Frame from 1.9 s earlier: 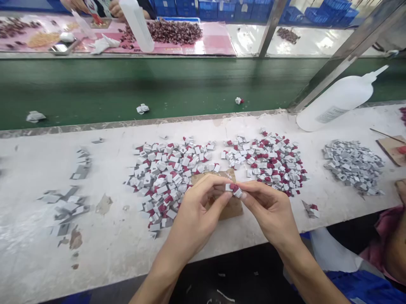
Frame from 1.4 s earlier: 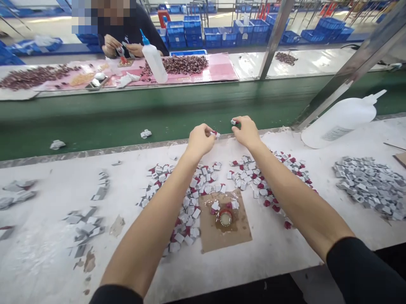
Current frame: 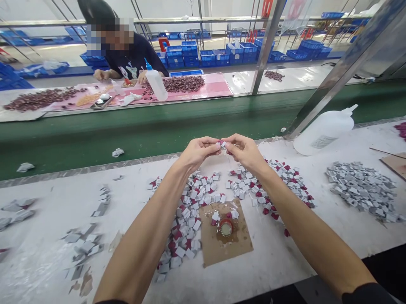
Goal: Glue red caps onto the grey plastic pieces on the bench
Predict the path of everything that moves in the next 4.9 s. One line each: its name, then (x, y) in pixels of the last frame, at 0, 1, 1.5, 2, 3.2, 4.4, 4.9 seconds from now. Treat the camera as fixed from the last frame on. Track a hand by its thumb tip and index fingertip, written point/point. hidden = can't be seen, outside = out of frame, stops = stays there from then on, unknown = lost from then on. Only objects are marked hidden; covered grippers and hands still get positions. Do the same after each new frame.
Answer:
grey plastic piece with red cap: (222, 144) (204, 139) (125, 151) stops
grey plastic piece with red cap: hidden (251, 201) (250, 219) (249, 243) (238, 240) (211, 141) (174, 160)
grey plastic piece with red cap: (284, 130) (284, 130) (284, 130) (284, 130) (284, 130) (227, 139) (248, 174)
small grey plastic piece: hidden hidden (79, 259) hidden (234, 225) (214, 141) hidden
left hand: (225, 146)/(220, 145) (200, 148)/(196, 143) (83, 256)/(77, 255) unknown
right hand: (219, 143)/(220, 144) (255, 200)/(254, 189) unknown

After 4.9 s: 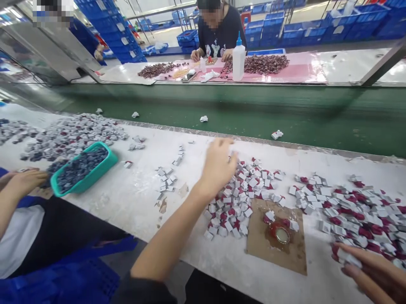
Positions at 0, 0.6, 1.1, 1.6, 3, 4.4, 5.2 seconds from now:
grey plastic piece with red cap: (312, 183) (332, 269) (330, 268) (296, 240) (303, 243) (270, 128) (270, 128)
grey plastic piece with red cap: hidden hidden hidden hidden (392, 163) (365, 177) (336, 267)
small grey plastic piece: hidden hidden (191, 184) (197, 193) (306, 244) hidden hidden
left hand: (234, 150)/(235, 142) (188, 163)/(188, 159) (193, 187)/(191, 182) (199, 196)/(196, 189) (319, 255)/(317, 248) (347, 166)/(336, 169) (174, 188)/(170, 185)

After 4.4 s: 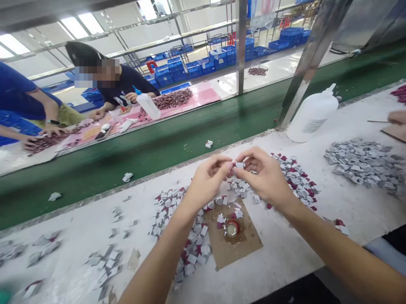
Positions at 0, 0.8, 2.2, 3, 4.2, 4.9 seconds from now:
grey plastic piece with red cap: (238, 165) (275, 231) (237, 236) (229, 243) (206, 146) (168, 177)
grey plastic piece with red cap: hidden (261, 135) (261, 135) (261, 135) (219, 143) (269, 226)
small grey plastic piece: hidden (111, 278) (165, 255) (231, 234) (207, 146) hidden
left hand: (233, 162)/(234, 164) (120, 273)/(116, 272) (173, 258)/(165, 250) (240, 236)/(239, 229) (208, 148)/(208, 146) (124, 243)/(130, 228)
right hand: (231, 166)/(235, 164) (282, 236)/(278, 227) (250, 230)/(241, 223) (245, 234)/(234, 230) (217, 144)/(214, 142) (272, 232)/(270, 219)

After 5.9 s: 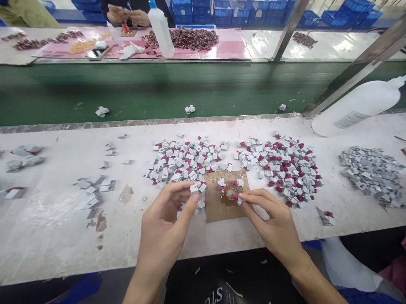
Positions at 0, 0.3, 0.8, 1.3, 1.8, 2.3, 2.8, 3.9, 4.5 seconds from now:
grey plastic piece with red cap: (237, 198) (254, 195) (255, 200) (231, 134) (240, 108) (200, 105) stops
grey plastic piece with red cap: (283, 107) (283, 107) (283, 107) (283, 107) (261, 100) (263, 193) (257, 210) (233, 201) (247, 195)
small grey plastic piece: (195, 188) (235, 193) (242, 196) (222, 137) hidden hidden hidden hidden hidden
small grey plastic piece: hidden hidden hidden hidden hidden hidden hidden (136, 181) (237, 186)
left hand: (198, 192)/(195, 187) (238, 194)/(237, 191) (246, 197)/(247, 194) (227, 139)/(226, 140) (239, 108)/(232, 109) (198, 147)/(200, 138) (120, 175)/(122, 163) (139, 186)/(136, 182) (244, 188)/(246, 185)
right hand: (245, 202)/(237, 198) (256, 197)/(253, 187) (252, 200)/(246, 191) (254, 136)/(250, 124) (248, 105)/(248, 104) (268, 197)/(266, 187) (264, 213)/(263, 202) (243, 203)/(238, 196) (257, 192)/(253, 182)

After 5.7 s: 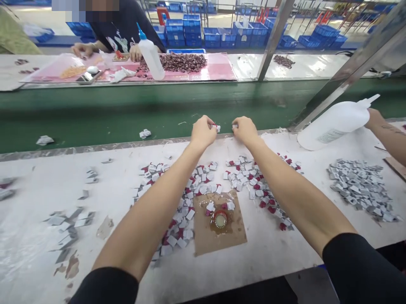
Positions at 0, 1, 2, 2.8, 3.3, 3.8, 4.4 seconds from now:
grey plastic piece with red cap: (217, 128) (116, 137) stops
grey plastic piece with red cap: (235, 127) hidden (228, 234) (227, 235) (228, 236) (238, 231) (230, 232)
small grey plastic piece: hidden (82, 226) (191, 225) (188, 230) (193, 227) (228, 221) (225, 214)
left hand: (214, 130)/(216, 127) (87, 225)/(90, 213) (197, 227)/(196, 219) (195, 230)/(198, 219) (203, 227)/(197, 222) (238, 224)/(238, 215) (237, 220)/(236, 211)

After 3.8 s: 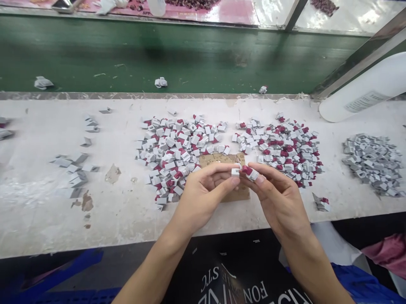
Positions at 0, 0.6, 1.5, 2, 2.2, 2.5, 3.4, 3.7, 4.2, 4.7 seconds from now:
grey plastic piece with red cap: (251, 173) (254, 156) (243, 82) (202, 65) stops
grey plastic piece with red cap: (263, 89) (263, 89) (263, 145) (259, 168) (257, 177) (254, 190) (232, 182) (231, 182) (250, 176) (245, 179)
small grey plastic piece: (235, 172) (234, 163) hidden hidden hidden hidden hidden hidden hidden hidden
small grey plastic piece: hidden hidden hidden hidden hidden (96, 168) (130, 177) (140, 170) (235, 171) (236, 178)
left hand: (247, 175)/(245, 169) (247, 168)/(246, 162) (247, 83)/(241, 83) (162, 128)/(165, 119) (94, 167)/(94, 162) (100, 170)/(102, 166) (138, 179)/(134, 177) (149, 173)/(141, 168) (243, 175)/(241, 170) (244, 179)/(247, 176)
right hand: (255, 173)/(248, 166) (244, 166)/(238, 161) (261, 146)/(256, 147) unknown

